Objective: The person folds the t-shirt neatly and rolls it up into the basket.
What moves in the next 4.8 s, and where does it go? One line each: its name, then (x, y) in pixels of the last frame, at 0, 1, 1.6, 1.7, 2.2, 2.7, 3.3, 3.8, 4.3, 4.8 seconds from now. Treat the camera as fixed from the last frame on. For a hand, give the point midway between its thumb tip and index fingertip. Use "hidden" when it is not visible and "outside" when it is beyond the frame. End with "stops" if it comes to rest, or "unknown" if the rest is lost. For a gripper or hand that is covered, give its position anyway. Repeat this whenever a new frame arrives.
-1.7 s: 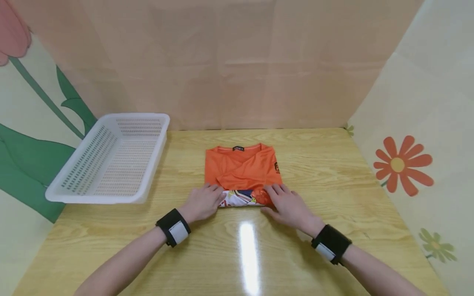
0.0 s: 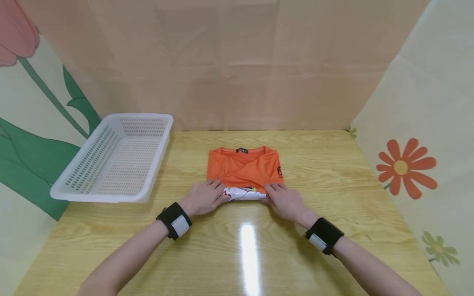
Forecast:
left hand: (239, 196) (239, 196) (240, 191) (239, 191) (239, 188) (244, 192) (243, 191) (243, 189) (241, 188) (247, 189)

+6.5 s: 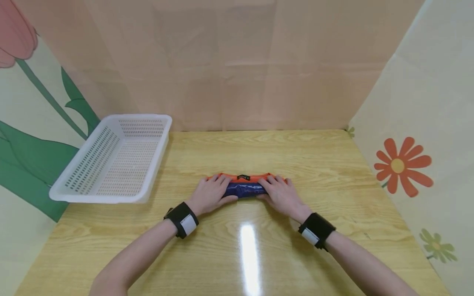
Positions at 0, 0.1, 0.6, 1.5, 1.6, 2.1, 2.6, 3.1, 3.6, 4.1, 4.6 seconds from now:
orange t-shirt: (244, 186) (244, 186) (245, 189) (246, 189) (246, 189) (245, 190) (248, 188) (246, 195) (248, 198) (241, 189) (227, 178)
left hand: (247, 189) (246, 190) (246, 188) (246, 187) (246, 186) (245, 188) (245, 193) (252, 197) (261, 198) (253, 180) (238, 168)
right hand: (270, 190) (269, 190) (267, 189) (268, 189) (267, 190) (266, 189) (275, 190) (272, 183) (270, 171) (260, 161) (250, 153)

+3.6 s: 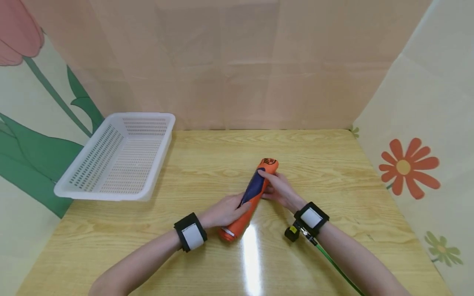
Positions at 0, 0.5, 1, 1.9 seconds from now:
orange t-shirt: (250, 197) (243, 188) (229, 177) hidden
left hand: (264, 198) (255, 180) (241, 168) unknown
right hand: (272, 171) (263, 160) (253, 153) unknown

